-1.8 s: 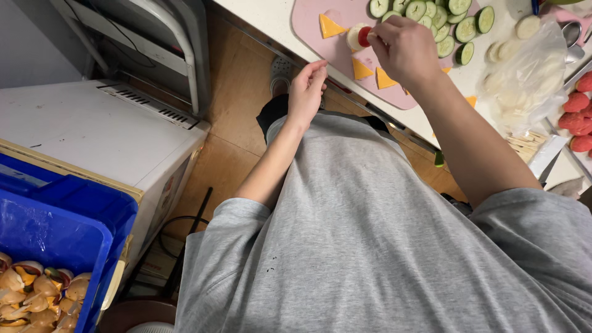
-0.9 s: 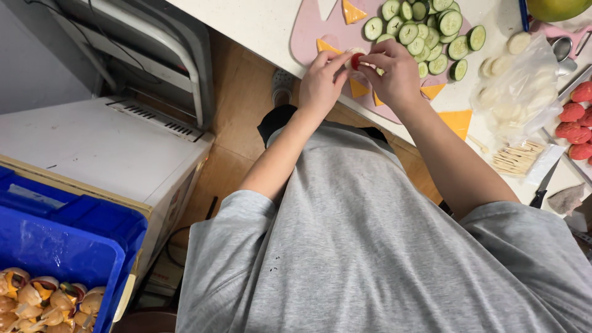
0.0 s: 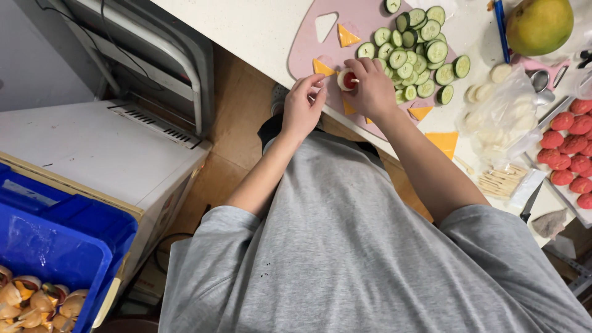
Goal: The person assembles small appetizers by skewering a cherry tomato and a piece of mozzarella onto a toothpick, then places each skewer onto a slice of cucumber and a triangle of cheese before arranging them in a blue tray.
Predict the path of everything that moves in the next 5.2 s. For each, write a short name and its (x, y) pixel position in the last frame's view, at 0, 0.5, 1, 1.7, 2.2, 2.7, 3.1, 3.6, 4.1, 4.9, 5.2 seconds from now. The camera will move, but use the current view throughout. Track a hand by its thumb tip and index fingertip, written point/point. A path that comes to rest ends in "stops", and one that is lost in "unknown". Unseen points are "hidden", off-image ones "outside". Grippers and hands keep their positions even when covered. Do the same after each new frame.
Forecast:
assembled tomato and mozzarella skewer: (348, 80) (366, 88) (283, 203) (80, 250) (71, 245) (3, 295) (3, 295) (3, 295) hidden hidden hidden
left hand: (325, 90)/(323, 75) (317, 91)/(338, 89) (272, 186)/(275, 165) outside outside outside (272, 254)/(278, 245) (349, 156)/(346, 145) (342, 125)/(343, 116) (382, 90)/(384, 81) (401, 106)/(402, 97)
right hand: (347, 96)/(348, 66) (354, 106)/(353, 70) (293, 202)/(274, 169) (97, 247)/(76, 233) (94, 241)/(69, 226) (138, 309)/(126, 300) (356, 214)/(362, 206) (392, 175)/(400, 167) (375, 156)/(383, 149) (462, 150)/(475, 142) (462, 144)/(485, 128)

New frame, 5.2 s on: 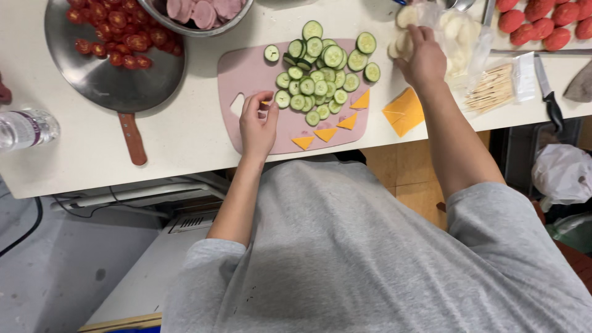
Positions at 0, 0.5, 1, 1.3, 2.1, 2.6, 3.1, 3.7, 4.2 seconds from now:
round white mozzarella slice: (401, 44) (400, 39) (277, 125) (283, 127) stops
round white mozzarella slice: (403, 41) (401, 37) (270, 129) (317, 121) (338, 116) (319, 123) (315, 122) (322, 125) (321, 96)
cucumber slice: (298, 102) (298, 102) (298, 102) (298, 102) (286, 117) (292, 114) (282, 133) (279, 134) (271, 135)
left hand: (276, 105)/(271, 96) (246, 127)/(241, 118) (234, 147)/(226, 133) (247, 150)/(235, 131) (290, 126)/(281, 108) (297, 121)/(287, 107) (283, 132)/(280, 125) (285, 141)/(279, 125) (262, 153)/(250, 132)
right hand: (396, 63)/(408, 28) (389, 52)/(395, 27) (269, 144)/(260, 124) (303, 135)/(319, 112) (327, 122)/(336, 107) (311, 134)/(315, 118) (306, 131)/(310, 116) (311, 134)/(316, 119) (316, 111)/(320, 84)

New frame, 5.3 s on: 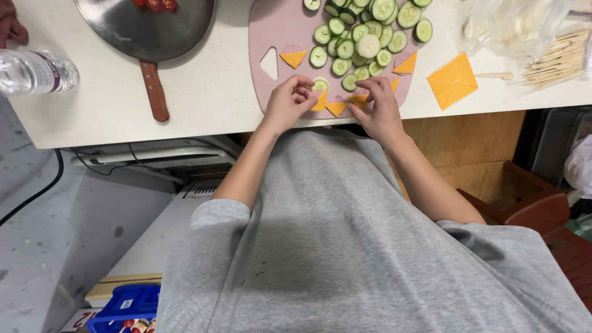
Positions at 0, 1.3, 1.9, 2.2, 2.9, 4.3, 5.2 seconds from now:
round white mozzarella slice: (368, 45) (368, 45) (368, 45) (368, 45) (327, 88) hidden (338, 84)
clear plastic bag of mozzarella slices: (513, 28) (513, 28) (513, 28) (513, 28) (513, 28) outside outside
left hand: (317, 97)/(314, 85) (322, 97)/(319, 77) (323, 105)/(327, 70) (323, 102)/(328, 71) (318, 104)/(317, 73) (363, 65)/(362, 51) (491, 34)/(498, 11)
right hand: (349, 108)/(357, 83) (362, 100)/(369, 80) (450, 32)/(459, 15) (386, 70)/(393, 39) (331, 104)/(329, 78) (475, 25)/outside (541, 49)/(548, 44)

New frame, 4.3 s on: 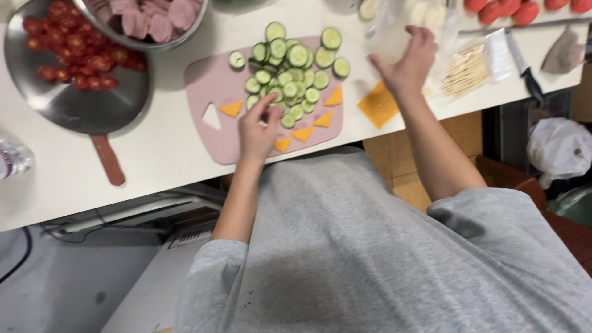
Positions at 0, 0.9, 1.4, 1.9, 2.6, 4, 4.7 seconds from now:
clear plastic bag of mozzarella slices: (418, 28) (434, 18) (418, 30) stops
wooden toothpick: hidden hidden hidden (332, 93) (234, 125) (210, 127) (209, 129)
red cherry tomato half: hidden hidden hidden hidden (150, 95) (179, 124) (182, 124)
left hand: (278, 108)/(276, 96) (394, 60)/(393, 42) (380, 62)/(377, 42) (148, 91)/(130, 81) (141, 101)/(154, 85) (179, 131)/(182, 111) (182, 132)/(184, 111)
right hand: (375, 57)/(409, 29) (436, 68)/(440, 63) (435, 69)/(439, 66) (338, 95)/(334, 90) (242, 128)/(245, 128) (219, 129)/(225, 134) (216, 132)/(222, 136)

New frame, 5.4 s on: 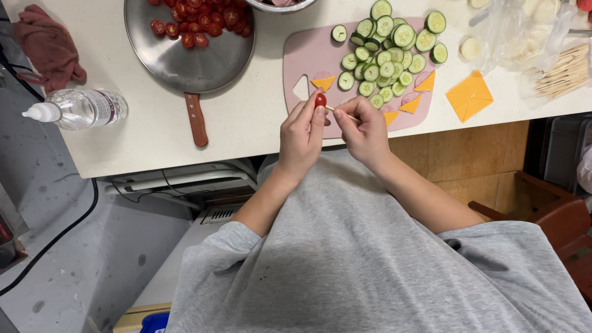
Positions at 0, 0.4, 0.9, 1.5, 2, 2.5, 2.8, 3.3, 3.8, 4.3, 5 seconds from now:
wooden toothpick: (335, 110) (339, 111) (338, 115) (337, 115) (337, 117) (332, 112) (349, 116) (341, 110) (380, 112) (381, 94) hidden
red cherry tomato half: (320, 101) (326, 105) (325, 107) (326, 108) (329, 109) (335, 111) (337, 108) (343, 109) (366, 112) (373, 95) (372, 94)
left hand: (322, 108)/(323, 90) (320, 108)/(331, 90) (320, 108)/(332, 99) (322, 109)/(333, 100) (322, 111)/(335, 101) (329, 112)/(341, 106) (331, 111)/(343, 104) (334, 110)/(346, 113) (348, 114)/(366, 119) (333, 108)/(328, 100) (332, 101)/(327, 96)
right hand: (337, 111)/(340, 116) (347, 113)/(351, 118) (345, 121)/(351, 121) (343, 122)/(350, 119) (342, 123)/(346, 120) (344, 118)/(347, 115) (350, 119)/(353, 113) (356, 119)/(357, 115) (379, 112)/(376, 109) (376, 94)/(376, 91) (374, 94)/(374, 90)

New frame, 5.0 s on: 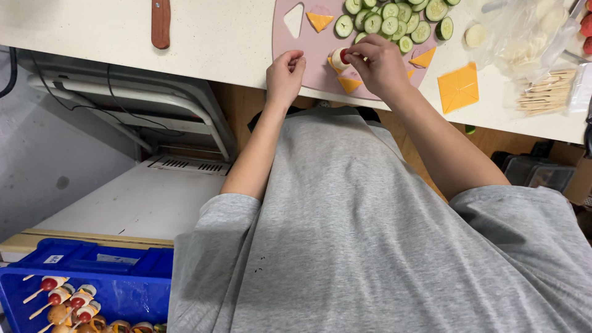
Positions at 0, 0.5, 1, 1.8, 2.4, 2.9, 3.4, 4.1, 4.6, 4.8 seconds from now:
round white mozzarella slice: (339, 60) (339, 60) (339, 60) (348, 53) (361, 166) outside outside outside outside outside
orange cheese triangle: (331, 63) (331, 63) (331, 63) (340, 56) (355, 156) outside outside (160, 330) hidden hidden
wooden toothpick: hidden hidden hidden (360, 50) (383, 214) outside outside outside outside outside
red cherry tomato half: (345, 56) (340, 53) (337, 51) (353, 50) (374, 214) outside outside outside outside outside
left hand: (303, 59)/(300, 53) (305, 57)/(303, 51) (306, 57)/(305, 52) (311, 55)/(309, 50) (336, 126)/(335, 115) (248, 311)/(248, 290) outside outside outside outside
right hand: (347, 56)/(349, 52) (345, 55)/(347, 51) (343, 55)/(346, 49) (347, 69)/(348, 37) (354, 137)/(343, 108) (268, 319)/(242, 313) (210, 312)/(194, 307) (180, 283)/(160, 280) (180, 321)/(148, 313) outside

